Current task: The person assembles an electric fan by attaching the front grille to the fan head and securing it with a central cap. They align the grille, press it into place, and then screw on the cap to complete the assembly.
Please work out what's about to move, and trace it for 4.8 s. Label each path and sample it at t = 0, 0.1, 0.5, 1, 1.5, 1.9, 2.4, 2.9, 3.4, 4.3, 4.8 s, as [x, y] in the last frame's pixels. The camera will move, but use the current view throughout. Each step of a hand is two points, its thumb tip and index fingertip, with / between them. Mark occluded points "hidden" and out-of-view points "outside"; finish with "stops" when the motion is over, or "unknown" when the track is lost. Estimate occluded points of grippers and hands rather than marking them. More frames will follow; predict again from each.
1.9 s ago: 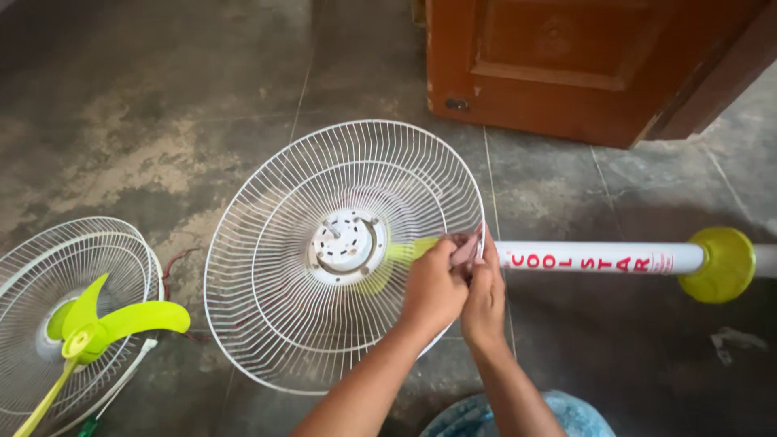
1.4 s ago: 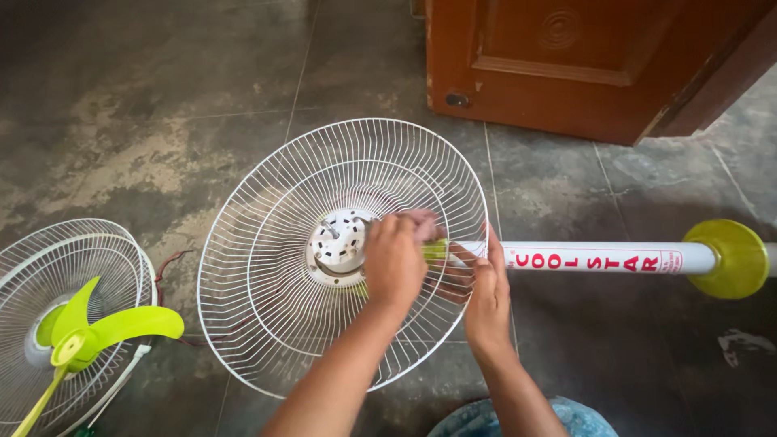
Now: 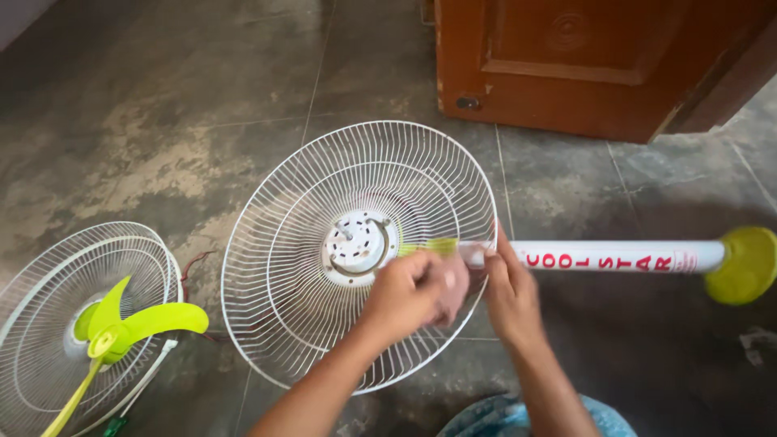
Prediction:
pink cleaning cloth: [448, 286] [449, 256] [559, 220] [483, 232] [516, 241] [483, 223] [557, 198] [475, 213] [504, 197] [484, 224] [492, 229]
left hand: [447, 277]/[450, 274] [445, 237]/[446, 233] [454, 225]/[439, 198] [457, 237]/[437, 198] [459, 237]/[439, 196] [462, 236]/[443, 198] [461, 237]/[441, 198] [466, 250]/[443, 205] stops
right hand: [492, 250]/[491, 216] [500, 242]/[511, 211] [565, 222]/[586, 208] [506, 218]/[483, 213] [532, 236]/[521, 221] [494, 203]/[478, 196] [579, 191]/[566, 189] [492, 177]/[464, 198] [518, 181]/[500, 187] [504, 202]/[497, 208] [518, 196]/[514, 209]

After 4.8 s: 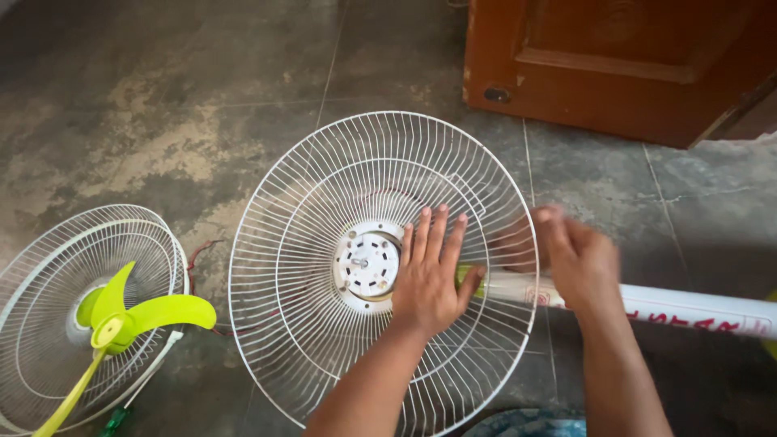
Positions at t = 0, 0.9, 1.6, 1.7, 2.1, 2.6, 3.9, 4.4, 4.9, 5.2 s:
pink cleaning cloth: [518, 243] [494, 236] [500, 282] [497, 303] [455, 264] [475, 340] [394, 254] [365, 264] [335, 265] [356, 283]
white pedestal fan with rear wire grille: [375, 267] [356, 277] [359, 276] [358, 277] [365, 271] [378, 259] [379, 268] [372, 273] [375, 256] [373, 254]
left hand: [483, 266]/[459, 215] [479, 266]/[454, 215] [478, 254]/[455, 210] [479, 254]/[454, 210] [440, 248]/[457, 251] [462, 349]/[469, 328] [394, 268]/[390, 253] [364, 288]/[366, 270] [344, 291]/[341, 274] [360, 304]/[362, 292]
right hand: [552, 210]/[544, 220] [477, 274]/[518, 208] [515, 330]/[511, 293] [513, 338]/[508, 306] [458, 301]/[458, 259] [520, 296]/[527, 244] [517, 294]/[524, 229] [505, 311]/[503, 242] [388, 343]/[412, 243] [387, 342]/[410, 244]

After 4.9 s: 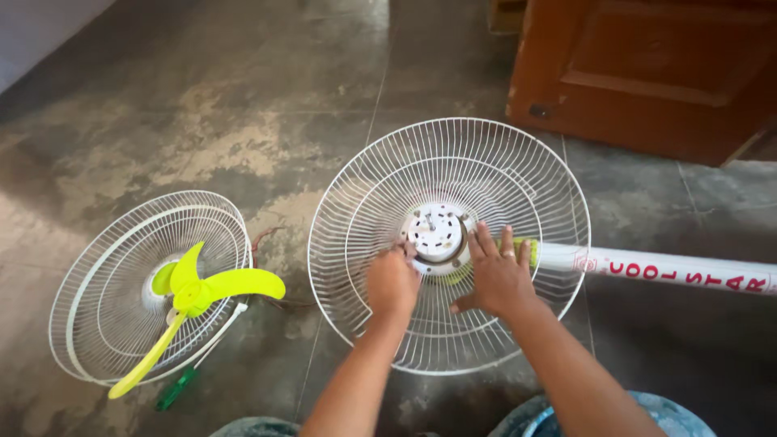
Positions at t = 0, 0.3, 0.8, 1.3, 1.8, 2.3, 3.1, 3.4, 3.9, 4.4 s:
pink cleaning cloth: [403, 249] [422, 264] [288, 253] [220, 252] [143, 313] [176, 317] [312, 251] [422, 273] [446, 218] [417, 230]
round white plastic cap: [172, 317] [172, 317] [172, 317] [172, 317] [172, 317] [184, 312] [330, 209] [455, 240] [471, 242] [468, 243]
left hand: [410, 271]/[408, 257] [425, 283]/[426, 274] [289, 246]/[284, 241] [216, 253]/[214, 254] [151, 309]/[145, 309] [183, 312]/[170, 313] [319, 215]/[311, 212] [427, 240]/[424, 232] [460, 245]/[461, 233] [396, 215]/[403, 211]
right hand: [453, 315]/[475, 230] [451, 315]/[473, 231] [451, 301]/[473, 225] [340, 254]/[345, 203] [273, 274]/[262, 239] [274, 266]/[268, 242] [381, 230]/[374, 203] [457, 233]/[439, 207] [493, 222]/[458, 221] [489, 227]/[464, 220]

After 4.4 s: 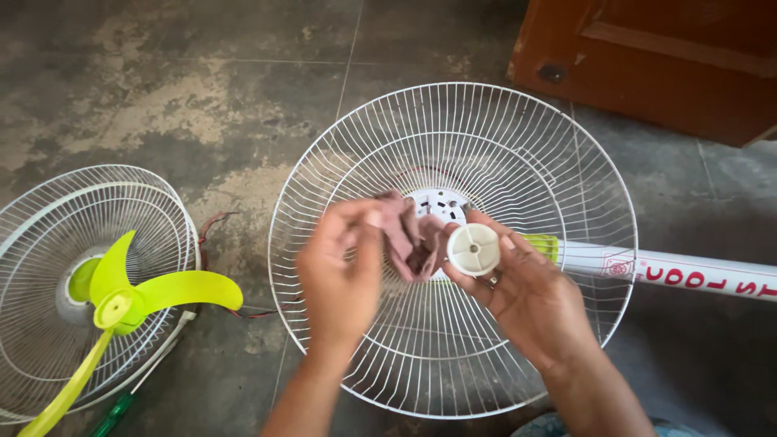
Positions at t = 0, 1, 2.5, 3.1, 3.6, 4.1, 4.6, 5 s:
pink cleaning cloth: [410, 238] [437, 221] outside [429, 277] [408, 278] [368, 260] [394, 317] [425, 298]
round white plastic cap: [474, 249] [448, 253] [582, 259] [443, 228] [430, 224] [463, 222] [416, 258] [459, 262]
left hand: [382, 217]/[391, 210] [431, 238]/[429, 222] [614, 262]/[585, 243] [410, 233]/[396, 198] [395, 224]/[395, 190] [352, 190]/[360, 175] [398, 252]/[402, 220] [438, 253]/[424, 236]
right hand: [506, 234]/[469, 217] [467, 256]/[445, 220] [655, 266]/[579, 247] [481, 229]/[450, 224] [458, 223]/[429, 206] [495, 216]/[462, 218] [419, 262]/[421, 223] [464, 294]/[455, 230]

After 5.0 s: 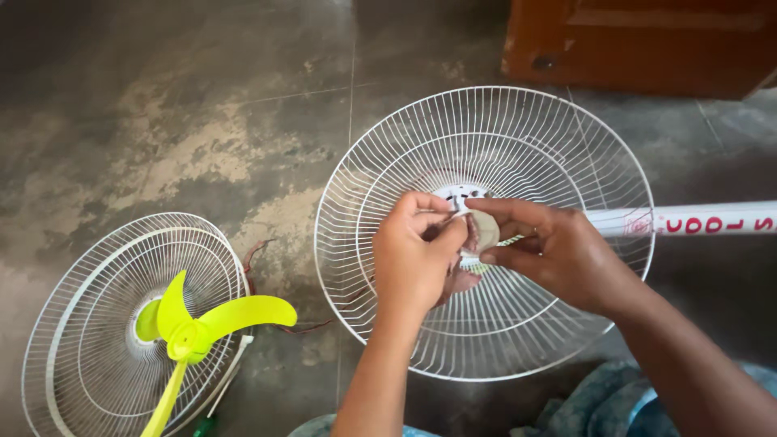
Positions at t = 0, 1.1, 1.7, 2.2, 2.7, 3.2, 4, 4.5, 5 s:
pink cleaning cloth: [456, 265] [495, 225] [476, 243] [469, 253] [498, 189] [480, 216] [463, 256] [476, 262] [512, 200]
round white plastic cap: [480, 232] [499, 222] [486, 226] [500, 214] [510, 213] [497, 216] [500, 212] [498, 213] [513, 207]
left hand: [461, 225]/[447, 213] [497, 209]/[484, 200] [479, 213]/[472, 191] [470, 208]/[458, 210] [515, 220]/[515, 211] [492, 217]/[475, 192] [453, 214]/[443, 211] [484, 222]/[478, 207] [499, 233]/[504, 205]
right hand: [488, 257]/[472, 206] [513, 234]/[499, 202] [500, 236]/[493, 201] [509, 229]/[504, 195] [514, 229]/[502, 198] [505, 240]/[493, 200] [519, 222]/[510, 188] [522, 220]/[513, 193] [532, 215]/[522, 192]

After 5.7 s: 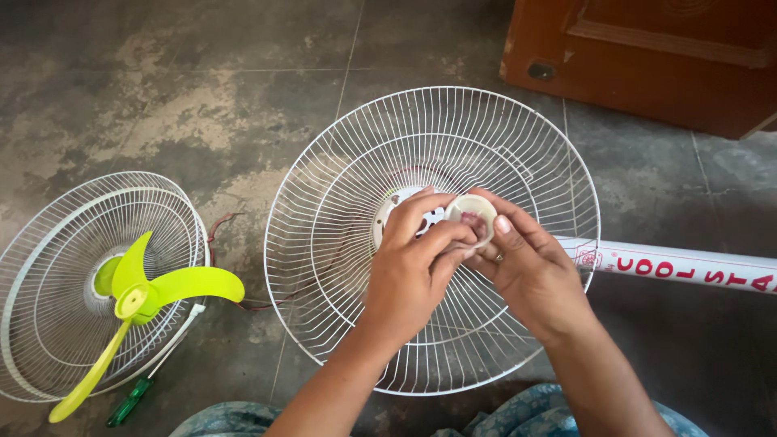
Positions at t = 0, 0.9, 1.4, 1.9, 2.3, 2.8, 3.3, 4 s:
pink cleaning cloth: [471, 226] [453, 236] [464, 232] [412, 282] [450, 249] [439, 250] [431, 260] [404, 254]
round white plastic cap: [471, 220] [472, 236] [475, 220] [482, 228] [477, 231] [477, 233] [451, 235] [481, 219]
left hand: [468, 252]/[467, 235] [482, 247]/[457, 222] [477, 249]/[470, 231] [405, 202]/[415, 189] [444, 231]/[437, 190] [467, 251]/[456, 217] [449, 243]/[442, 212] [476, 265]/[480, 236]
right hand: [503, 220]/[476, 196] [471, 249]/[468, 220] [502, 217]/[469, 214] [513, 218]/[483, 198] [487, 239]/[471, 212] [473, 244]/[472, 210] [478, 235]/[450, 208] [507, 230]/[485, 201]

